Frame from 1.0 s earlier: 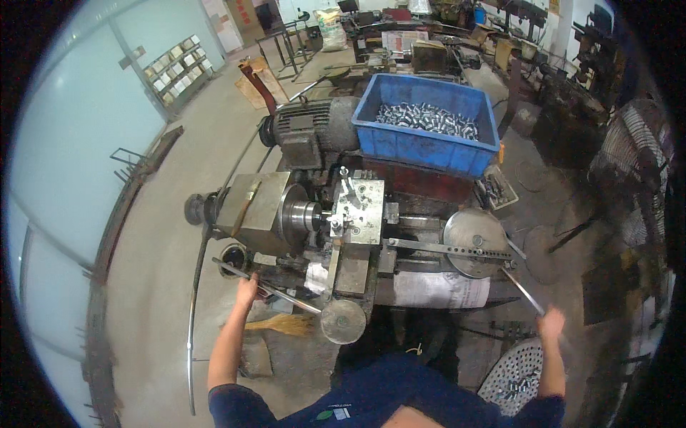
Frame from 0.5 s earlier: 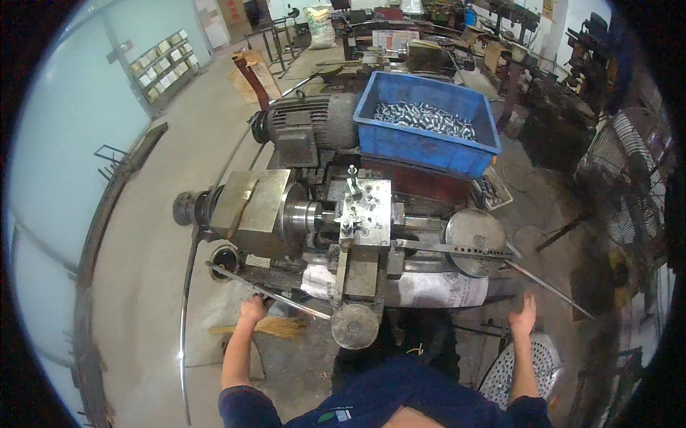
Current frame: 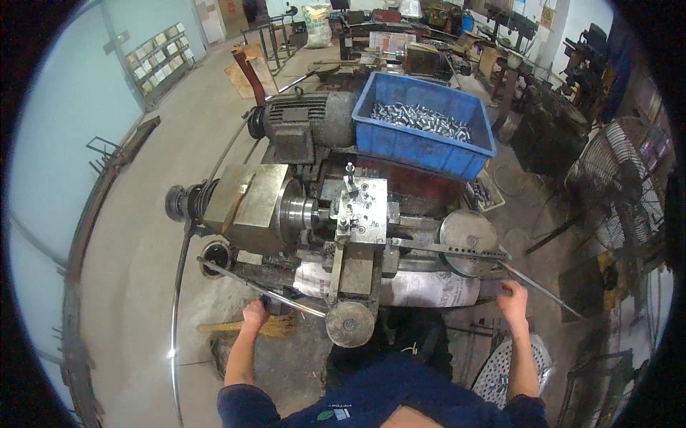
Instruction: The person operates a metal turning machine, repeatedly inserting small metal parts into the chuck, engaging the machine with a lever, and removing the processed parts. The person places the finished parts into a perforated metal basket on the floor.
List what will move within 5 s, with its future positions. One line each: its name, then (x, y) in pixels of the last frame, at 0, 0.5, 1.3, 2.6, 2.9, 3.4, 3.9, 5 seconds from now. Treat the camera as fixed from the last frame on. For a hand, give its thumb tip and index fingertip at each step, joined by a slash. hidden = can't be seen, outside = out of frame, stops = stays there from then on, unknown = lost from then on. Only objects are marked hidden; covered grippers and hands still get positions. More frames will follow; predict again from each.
long bent metal lever: (179, 276) (180, 293) (193, 292) hidden hidden (196, 303) (196, 303) (203, 304)
small shiny metal part: (324, 214) (339, 213) hidden hidden hidden hidden hidden hidden
left hand: (270, 307)/(258, 303) (185, 305)/(177, 297) (200, 339)/(194, 344) (286, 277)/(282, 273) (290, 277)/(286, 274) (322, 277)/(324, 275) (366, 286)/(369, 301) (212, 350)/(203, 350)
right hand: (500, 297)/(502, 282) (343, 226)/(335, 213) (324, 231)/(326, 222) (505, 380)/(507, 382) (502, 375)/(506, 378) (494, 335)/(490, 322) (381, 323)/(367, 307) (333, 229)/(326, 221)

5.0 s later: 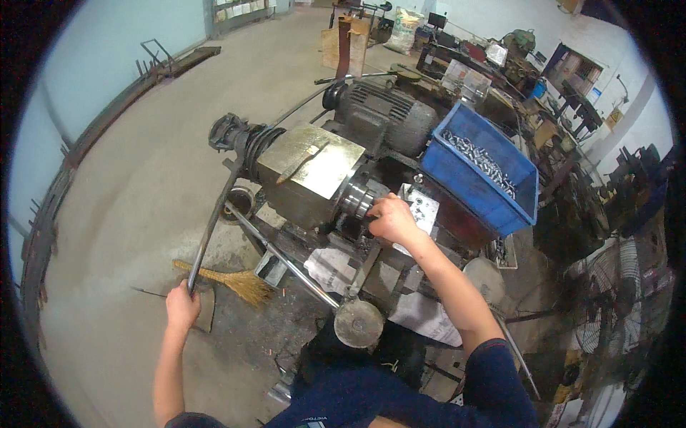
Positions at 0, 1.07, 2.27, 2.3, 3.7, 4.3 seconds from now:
long bent metal lever: (206, 244) (189, 212) (189, 212) (189, 212) (189, 212) (180, 201)
long steel feed lever on disc: (518, 355) (523, 360) (462, 370) (467, 369) (527, 351) (527, 351)
steel tool block and slide: (419, 215) (419, 215) (405, 217) (406, 216) (411, 218) (411, 218)
left hand: (193, 294)/(184, 290) (250, 265)/(249, 256) (251, 225)/(250, 235) (251, 226)/(250, 234) (244, 265)/(239, 257) (155, 246)/(145, 246)
right hand: (375, 226)/(370, 215) (504, 335)/(515, 314) (450, 401)/(455, 396) (458, 398)/(464, 394) (462, 285)/(461, 268) (366, 220)/(371, 215)

